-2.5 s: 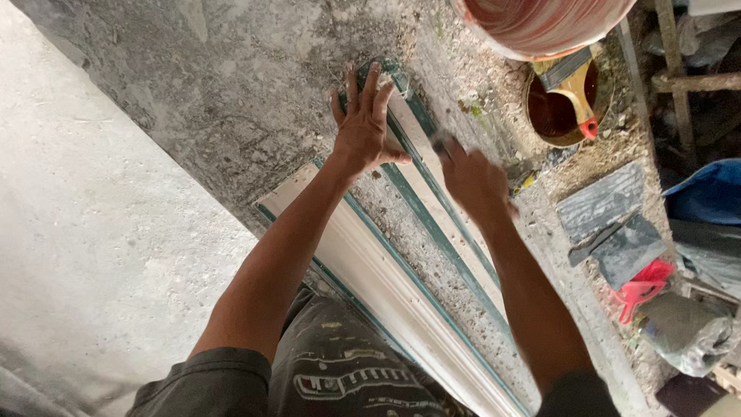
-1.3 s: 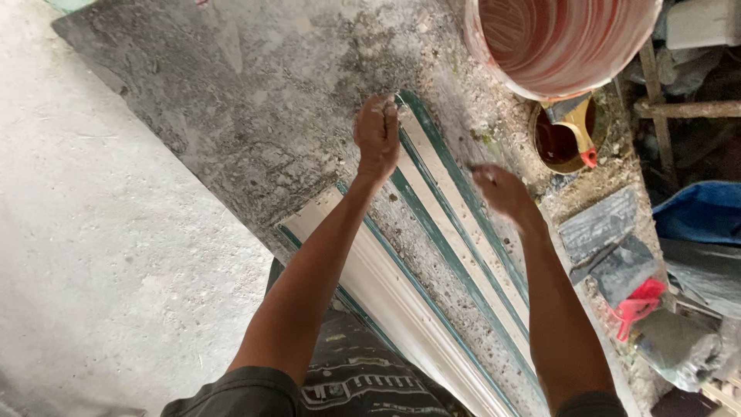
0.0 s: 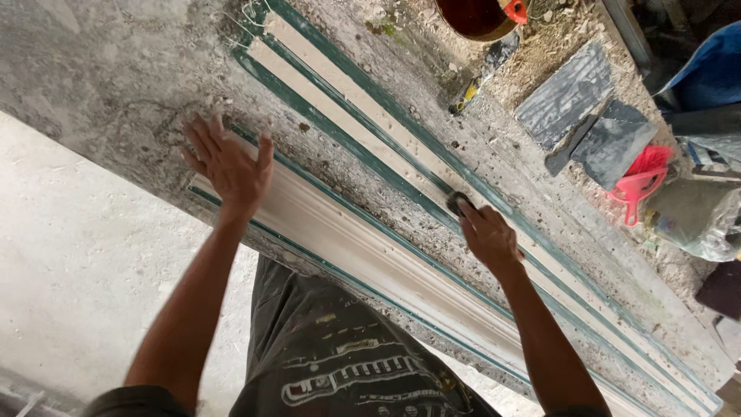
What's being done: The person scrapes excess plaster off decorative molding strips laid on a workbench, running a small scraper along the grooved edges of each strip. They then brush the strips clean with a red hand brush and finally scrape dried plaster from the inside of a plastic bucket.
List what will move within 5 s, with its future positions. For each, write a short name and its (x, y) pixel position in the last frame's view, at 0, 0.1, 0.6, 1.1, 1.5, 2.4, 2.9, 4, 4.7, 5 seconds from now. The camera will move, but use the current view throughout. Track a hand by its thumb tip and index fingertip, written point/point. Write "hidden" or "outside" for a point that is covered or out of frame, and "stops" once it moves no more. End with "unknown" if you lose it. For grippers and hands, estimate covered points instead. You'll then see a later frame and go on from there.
small scraper with red-tipped wooden handle: (480, 224) (468, 212) (474, 219) (455, 209) (439, 194) (369, 185) (314, 141) (267, 125) (313, 152) (279, 137)
left hand: (263, 131)/(210, 111) (267, 132)/(217, 112) (271, 132)/(220, 107) (269, 135)/(223, 111) (273, 138)/(220, 111) (272, 151)/(232, 127) (285, 188)/(257, 149) (206, 135)/(181, 97) (193, 123)/(173, 84) (213, 127)/(197, 88)
right hand: (461, 221)/(459, 203) (446, 208)/(443, 189) (448, 211)/(447, 194) (430, 198)/(427, 182) (416, 187)/(413, 169) (349, 176)/(356, 154) (302, 124)/(309, 110) (270, 118)/(281, 108) (301, 137)/(313, 129) (280, 132)/(285, 129)

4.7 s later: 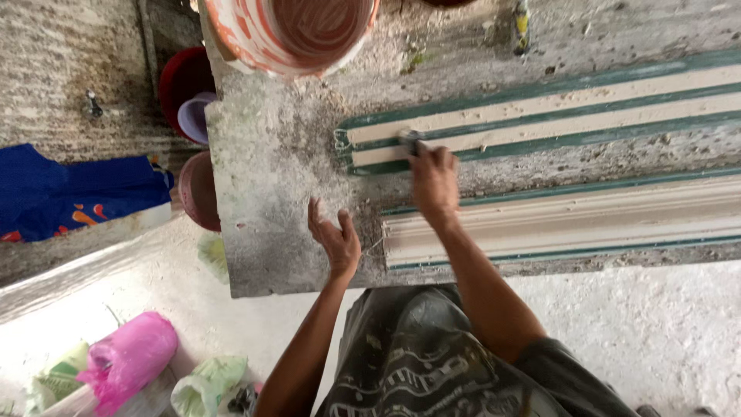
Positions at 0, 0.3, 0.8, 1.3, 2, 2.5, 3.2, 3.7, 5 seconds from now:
small scraper with red-tipped wooden handle: (426, 163) (396, 175) (432, 170) (436, 174) (487, 164) (470, 163) (558, 152) (560, 156) (514, 162)
left hand: (344, 212)/(318, 200) (355, 205)/(330, 190) (364, 176)/(347, 155) (381, 181)/(362, 141) (374, 185)/(356, 142) (371, 184)/(355, 144) (369, 185)/(352, 144) (364, 187)/(350, 146) (371, 184)/(360, 141)
right hand: (410, 161)/(412, 148) (394, 171)/(396, 166) (425, 163)/(428, 149) (438, 169)/(434, 158) (479, 157)/(457, 142) (463, 157)/(456, 153) (544, 145)/(525, 133) (550, 153)/(530, 138) (505, 158)/(484, 136)

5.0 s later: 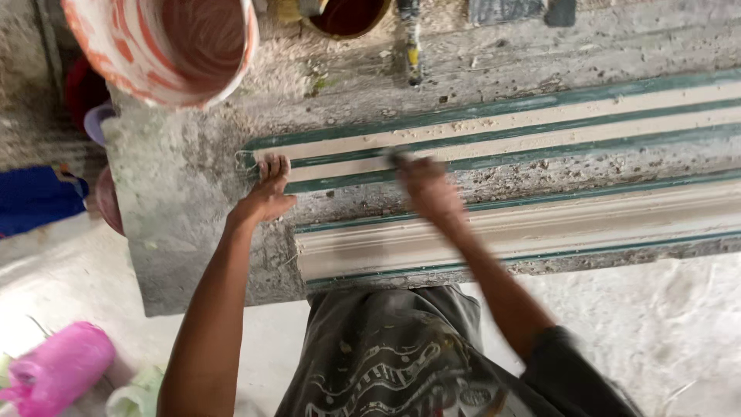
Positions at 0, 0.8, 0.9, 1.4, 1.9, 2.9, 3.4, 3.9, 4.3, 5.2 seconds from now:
small scraper with red-tipped wooden handle: (421, 180) (499, 130) (486, 128) (448, 121) (365, 127) (303, 159) (388, 191) (527, 346) (477, 311) (521, 272)
left hand: (293, 197)/(282, 154) (301, 186)/(287, 144) (301, 185)/(288, 143) (304, 178)/(288, 134) (294, 178)/(275, 147) (289, 181)/(274, 161) (283, 165)/(260, 156) (261, 173)/(256, 170) (250, 180)/(247, 179) (209, 202)/(211, 222)
right hand: (414, 175)/(395, 155) (465, 139)/(451, 131) (462, 139)/(444, 131) (435, 134)/(416, 126) (349, 140)/(335, 130) (294, 158)/(285, 144) (377, 187)/(373, 173) (523, 313)/(534, 305) (464, 293)/(473, 284) (510, 270)/(512, 257)

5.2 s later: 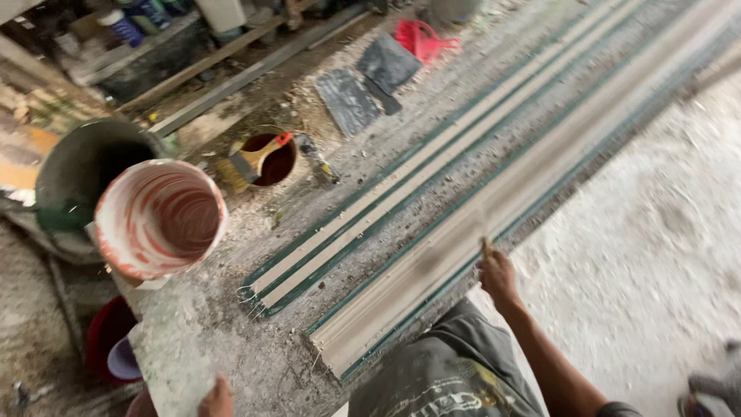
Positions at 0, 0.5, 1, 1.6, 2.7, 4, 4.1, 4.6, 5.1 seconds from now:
small scraper with red-tipped wooden handle: (486, 248) (353, 144) (336, 127) stops
red plastic hand brush: (421, 41) (421, 41) (421, 41) (441, 31) (321, 212) (219, 339) (202, 365) (258, 384) (293, 324)
left hand: (229, 358)/(237, 380) (318, 322)/(330, 339) (354, 326)/(365, 339) (403, 366)/(405, 376) (248, 316)/(238, 313) (243, 389)/(212, 406) (247, 391)/(216, 406) (259, 407)/outside (266, 346)/(249, 337)
right hand: (485, 257)/(482, 249) (356, 165)/(345, 148) (395, 98)/(392, 92) (455, 20)/(454, 22) (311, 254)/(310, 235) (214, 343)/(207, 339) (203, 346)/(190, 342) (294, 391)/(273, 384) (298, 344)/(292, 319)

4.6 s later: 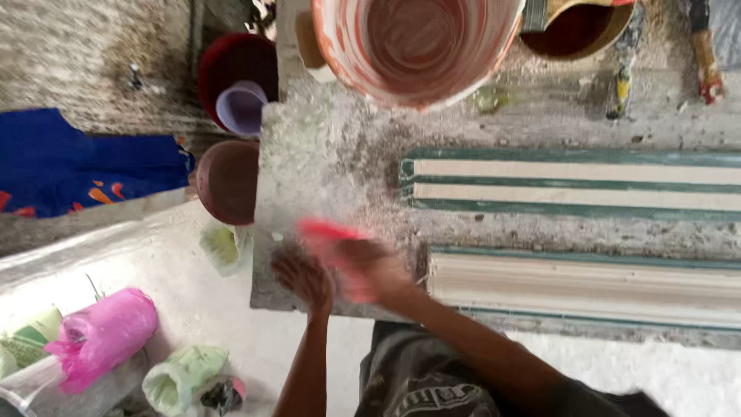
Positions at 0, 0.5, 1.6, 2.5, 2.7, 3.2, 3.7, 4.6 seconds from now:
red plastic hand brush: (342, 251) (418, 240) (441, 269) (361, 285) (371, 246) (365, 276) (249, 280) (514, 327)
left hand: (321, 254)/(285, 249) (369, 227)/(357, 202) (343, 266)/(328, 233) (339, 284)/(334, 251) (332, 285)/(326, 256) (303, 258)/(297, 234) (180, 271)/(179, 272) (279, 296)/(260, 279)
right hand: (366, 280)/(354, 261) (404, 255)/(417, 231) (419, 279)/(430, 267) (361, 294)/(386, 277) (365, 268)/(364, 245) (366, 291)/(372, 271) (265, 290)/(265, 276) (525, 330)/(527, 324)

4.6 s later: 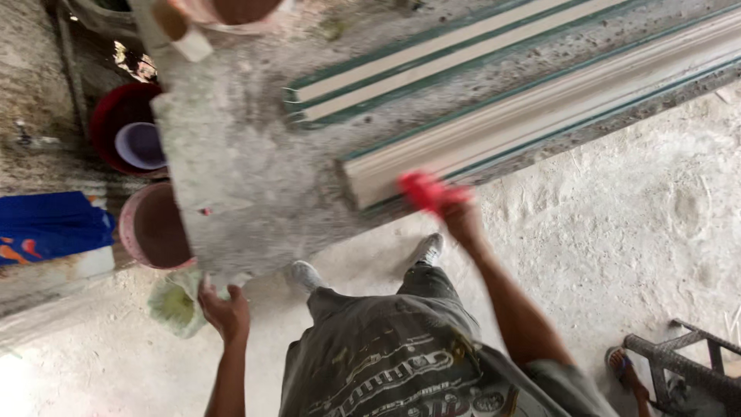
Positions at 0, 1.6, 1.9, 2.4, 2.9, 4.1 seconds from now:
red plastic hand brush: (430, 192) (552, 37) (395, 36) outside outside (460, 116)
left hand: (233, 285)/(208, 276) (419, 196)/(374, 165) (419, 181)/(376, 157) (452, 159)/(395, 151) (442, 167)/(384, 161) (434, 114)/(411, 113)
right hand: (443, 195)/(443, 192) (547, 34)/(547, 15) (395, 44)/(396, 13) outside outside (482, 102)/(482, 101)

